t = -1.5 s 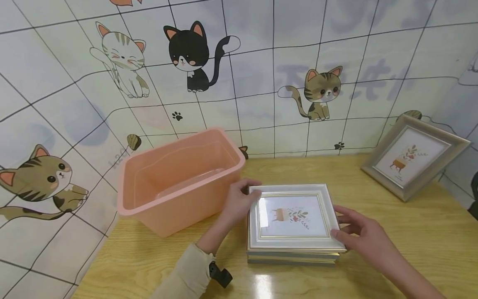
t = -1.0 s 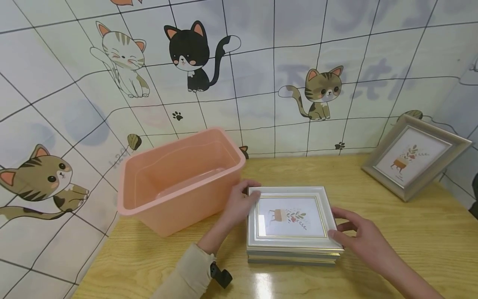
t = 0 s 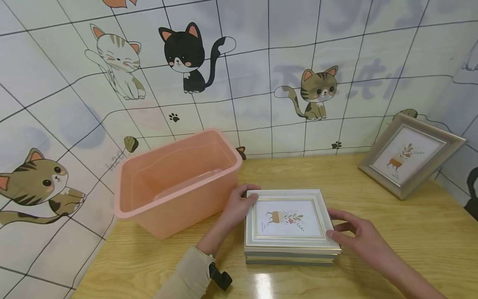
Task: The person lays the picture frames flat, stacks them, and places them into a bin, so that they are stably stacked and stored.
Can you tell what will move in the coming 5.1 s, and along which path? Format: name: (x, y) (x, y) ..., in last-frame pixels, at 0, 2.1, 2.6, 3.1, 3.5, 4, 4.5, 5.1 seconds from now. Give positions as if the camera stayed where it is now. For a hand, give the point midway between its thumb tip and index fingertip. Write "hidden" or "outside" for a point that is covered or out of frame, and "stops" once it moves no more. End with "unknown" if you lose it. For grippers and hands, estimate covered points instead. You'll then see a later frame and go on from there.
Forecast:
silver-grey picture frame: (407, 156) hidden (402, 158) (381, 155) (360, 152) (311, 196) (301, 205) (308, 196)
left hand: (262, 191) (262, 191) (263, 190) (263, 181) (274, 168) (286, 156) (281, 159) (284, 168)

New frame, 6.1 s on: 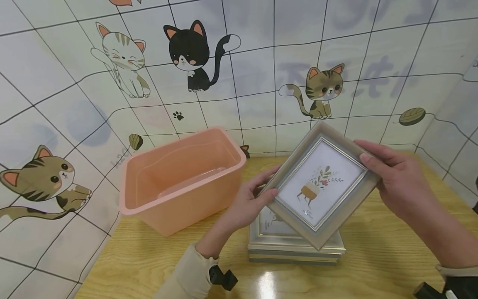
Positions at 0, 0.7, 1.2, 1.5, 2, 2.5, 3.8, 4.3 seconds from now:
silver-grey picture frame: (320, 184) (311, 189) (298, 206) (295, 209) (292, 211) stops
left hand: (282, 178) (270, 172) (268, 176) (268, 180) (267, 183) (266, 184) (263, 181) (236, 191)
right hand: (360, 150) (357, 174) (347, 208) (343, 215) (339, 220) (339, 219) (345, 203) (325, 163)

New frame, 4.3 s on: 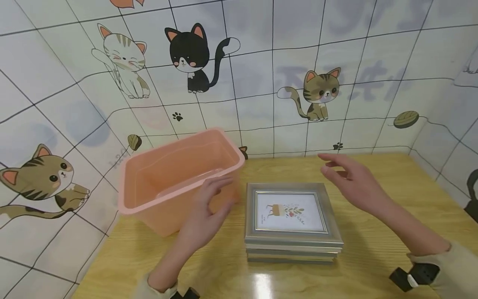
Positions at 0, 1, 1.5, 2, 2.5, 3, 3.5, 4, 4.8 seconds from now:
pink plastic bin: (182, 180) (185, 180) (187, 178) (186, 177) (196, 173) (210, 169) (226, 165) (251, 160) (271, 157)
left hand: (235, 190) (136, 195) (137, 188) (138, 184) (151, 176) (166, 170) (182, 164) (206, 157) (228, 153)
right hand: (322, 163) (237, 153) (229, 155) (227, 150) (240, 147) (255, 146) (271, 145) (297, 144) (321, 143)

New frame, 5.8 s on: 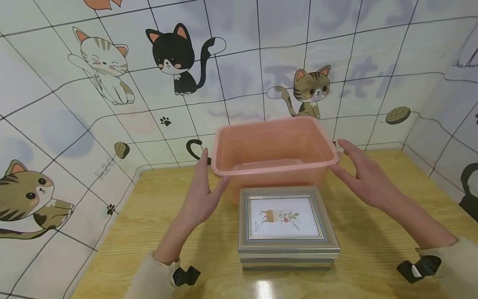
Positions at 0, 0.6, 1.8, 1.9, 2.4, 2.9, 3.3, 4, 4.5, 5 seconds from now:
white picture frame: (288, 255) (288, 255) (288, 255) (288, 255) (287, 256) (286, 256) (288, 261) (286, 259) (290, 259) (298, 254)
silver-grey picture frame: (285, 218) (285, 218) (285, 218) (285, 218) (283, 219) (283, 219) (285, 222) (282, 219) (284, 218) (289, 208)
stack of blue and cream picture frames: (287, 263) (287, 263) (287, 263) (287, 263) (286, 263) (286, 263) (288, 266) (286, 265) (290, 269) (298, 266)
left hand: (220, 163) (238, 200) (246, 209) (246, 209) (246, 210) (245, 212) (247, 215) (246, 212) (246, 209) (245, 201)
right hand: (337, 153) (329, 195) (321, 209) (321, 210) (321, 210) (322, 211) (326, 216) (323, 213) (325, 208) (335, 196)

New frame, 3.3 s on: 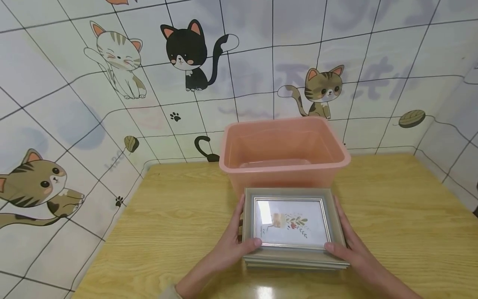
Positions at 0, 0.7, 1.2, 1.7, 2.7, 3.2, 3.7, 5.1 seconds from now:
white picture frame: (296, 262) (294, 259) (297, 259) (307, 255) (303, 220) (305, 191) (293, 167) (281, 153)
silver-grey picture frame: (292, 223) (289, 220) (292, 218) (298, 209) (292, 170) (294, 141) (285, 126) (277, 127)
stack of blue and cream picture frames: (294, 267) (292, 266) (297, 270) (305, 267) (300, 238) (302, 209) (291, 183) (281, 161)
left hand: (254, 213) (254, 210) (254, 207) (254, 199) (242, 161) (241, 135) (243, 117) (250, 123)
right hand: (335, 218) (332, 215) (335, 209) (346, 198) (350, 157) (354, 129) (336, 114) (310, 118)

